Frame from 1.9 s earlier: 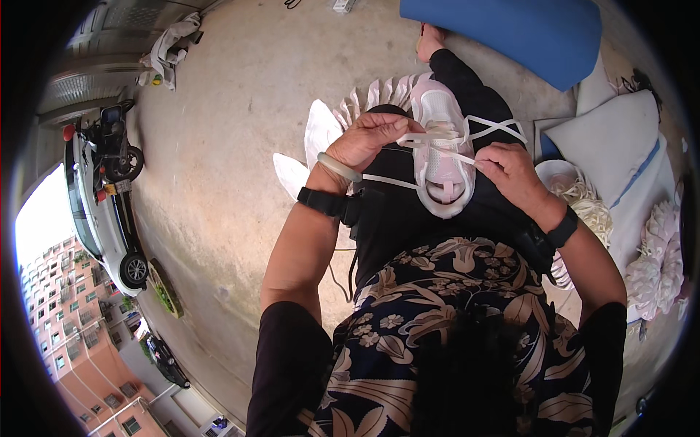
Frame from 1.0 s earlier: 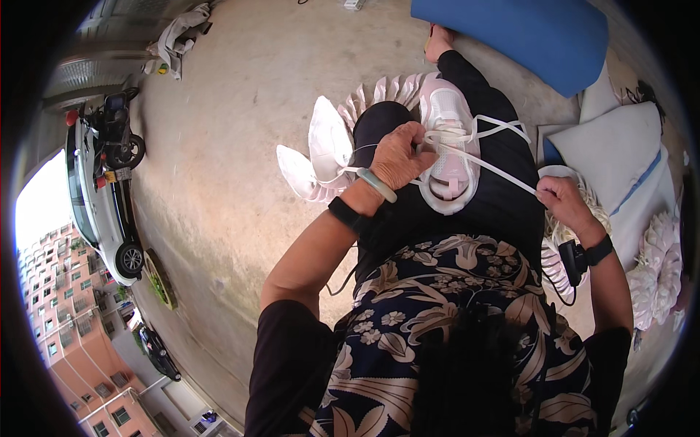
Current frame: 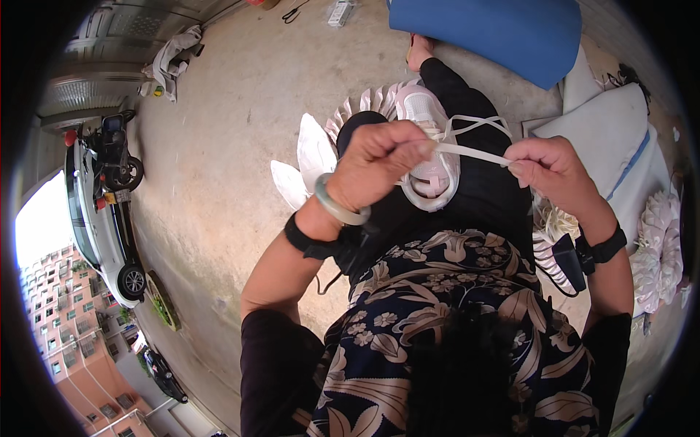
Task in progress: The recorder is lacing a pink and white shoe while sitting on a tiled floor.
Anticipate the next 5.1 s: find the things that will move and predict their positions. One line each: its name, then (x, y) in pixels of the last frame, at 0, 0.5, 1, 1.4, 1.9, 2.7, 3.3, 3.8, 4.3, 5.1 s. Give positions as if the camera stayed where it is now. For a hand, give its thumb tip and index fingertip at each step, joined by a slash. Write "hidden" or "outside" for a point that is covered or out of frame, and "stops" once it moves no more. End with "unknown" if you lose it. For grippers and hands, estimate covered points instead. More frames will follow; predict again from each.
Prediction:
white shoelace: (448, 143) (429, 137) (425, 138) (427, 136) (427, 132) (425, 133) (429, 132) (428, 132) (430, 129) (434, 128)
left hand: (428, 150)/(430, 159) (408, 171)/(417, 149) (442, 178)/(444, 178) (422, 164)/(420, 163) (411, 154)/(411, 151) (411, 165)/(418, 157) (415, 158)/(416, 151) (415, 159)/(416, 150) (421, 156)/(426, 149) (424, 150)/(426, 144)
right hand: (514, 165)/(509, 165) (443, 176)/(447, 180) (448, 175)/(456, 173) (441, 157)/(447, 136) (453, 157)/(449, 139) (448, 154)/(445, 149) (454, 152)/(445, 142) (452, 151)/(445, 142) (447, 150)/(446, 146) (445, 148)/(439, 140)

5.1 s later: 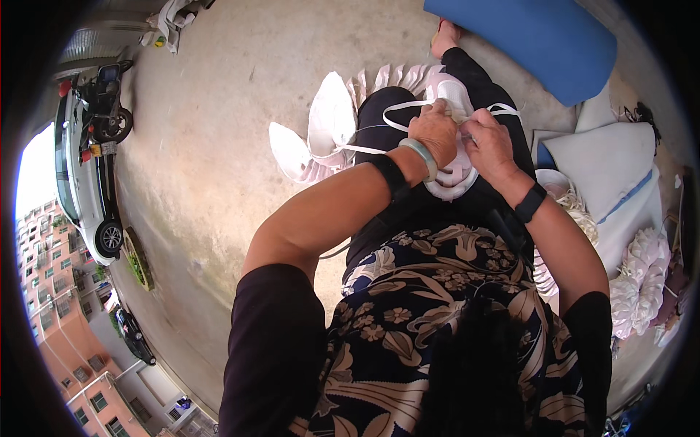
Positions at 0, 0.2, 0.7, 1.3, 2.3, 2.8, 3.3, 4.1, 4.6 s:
pink and white shoe: (455, 137) (457, 133) (455, 136) (452, 137) (447, 122) (451, 112) (454, 111) (451, 122) (451, 124)
white shoelace: (459, 118) (459, 116) (466, 122) (460, 127) (448, 88) (451, 95) (455, 100) (452, 112) (452, 115)
left hand: (445, 138)/(448, 132) (446, 139)/(449, 131) (444, 142)/(448, 132) (434, 148)/(424, 119) (423, 93)/(415, 93) (424, 120)/(413, 121) (420, 139)/(410, 136) (425, 132)/(417, 131) (424, 142)/(417, 136)
right hand: (467, 140)/(462, 132) (468, 136)/(465, 130) (502, 136)/(498, 130) (525, 160)/(533, 143) (469, 92)/(470, 92) (481, 118)/(487, 118) (483, 144)/(493, 140) (485, 143)/(488, 139) (475, 145)/(482, 141)

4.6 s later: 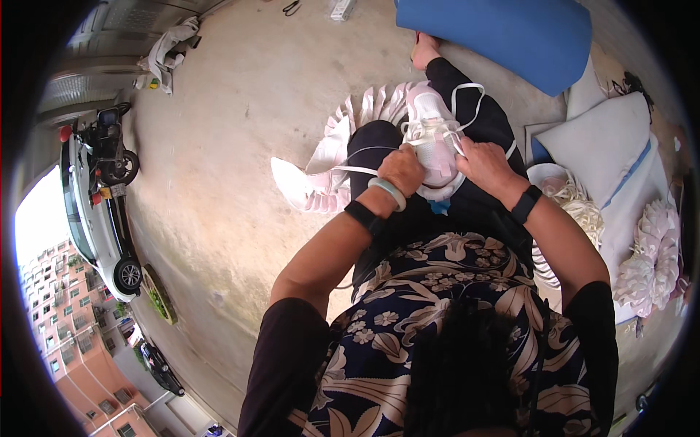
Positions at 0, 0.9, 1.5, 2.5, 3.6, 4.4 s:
left hand: (412, 162)/(405, 157) (435, 181)/(440, 169) (429, 184)/(431, 175) (456, 151)/(448, 150) (426, 162)/(422, 164) (375, 171)/(374, 164)
right hand: (460, 157)/(468, 152) (469, 153)/(478, 148) (457, 158)/(458, 135) (465, 152)/(461, 135) (464, 155)/(458, 131) (467, 134)/(466, 125)

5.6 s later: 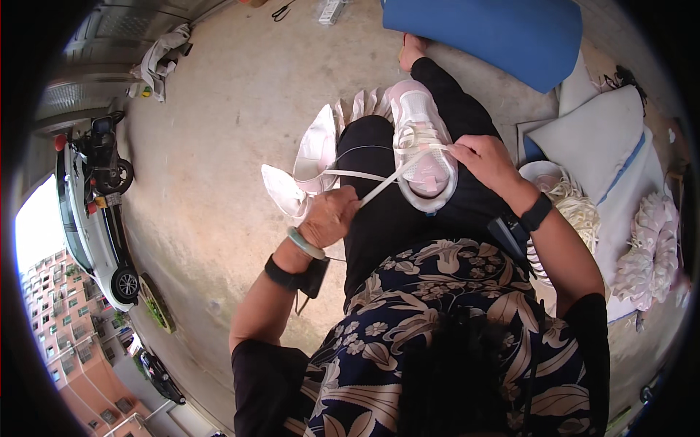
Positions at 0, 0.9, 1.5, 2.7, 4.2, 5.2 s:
white shoelace: (420, 145) (430, 143) (432, 140) (438, 147) (434, 142) (424, 135)
left hand: (359, 201)/(353, 204) (407, 150)/(405, 139) (411, 170)/(400, 157) (407, 195)/(411, 194) (504, 217)/(509, 210) (415, 165)/(419, 155)
right hand: (454, 147)/(458, 150) (534, 158)/(540, 168) (520, 172)/(521, 165) (568, 189)/(549, 182) (541, 94)/(533, 89) (448, 157)/(447, 150)

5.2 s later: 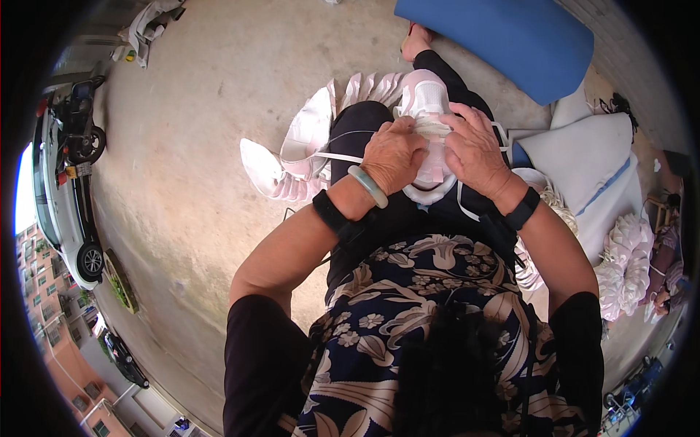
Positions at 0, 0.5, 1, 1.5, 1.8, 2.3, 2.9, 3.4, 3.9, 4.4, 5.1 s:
white shoelace: (431, 127) (432, 127) (429, 126) (429, 124) (431, 125) (430, 126) (428, 127) (427, 134) (485, 177) stops
left hand: (418, 155)/(423, 145) (418, 153)/(422, 142) (416, 149)/(421, 139) (410, 145)/(419, 136) (411, 146)/(421, 135) (406, 148)/(419, 137) (423, 141)/(420, 136) (375, 133)/(377, 133) (284, 15)/(311, 16) unknown
right hand: (454, 152)/(454, 145) (451, 142)/(450, 137) (441, 138)/(441, 138) (444, 138)/(446, 132) (446, 136)/(448, 133) (445, 139)/(447, 136) (435, 138)/(436, 136) (454, 143)/(448, 131) (398, 142)/(381, 115) (400, 263)/(335, 156) (395, 241)/(343, 171)

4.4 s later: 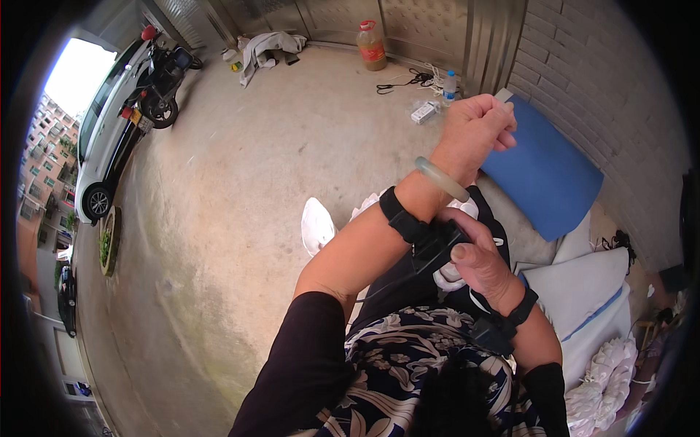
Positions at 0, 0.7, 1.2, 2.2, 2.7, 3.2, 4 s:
white shoelace: (498, 243) (498, 243) (498, 243) (498, 243) (468, 237) (476, 236) (475, 236)
left hand: (509, 105)/(513, 122) (517, 171)/(521, 162) (510, 171)/(510, 165) (448, 206)/(441, 207) (434, 223)/(435, 230) (444, 228)/(442, 235) (443, 237)/(443, 239)
right hand: (464, 249)/(429, 216) (458, 249)/(437, 219) (466, 224)/(425, 206) (423, 265)/(408, 268) (502, 248)/(496, 246) (505, 234)/(500, 233) (497, 240)/(493, 230)

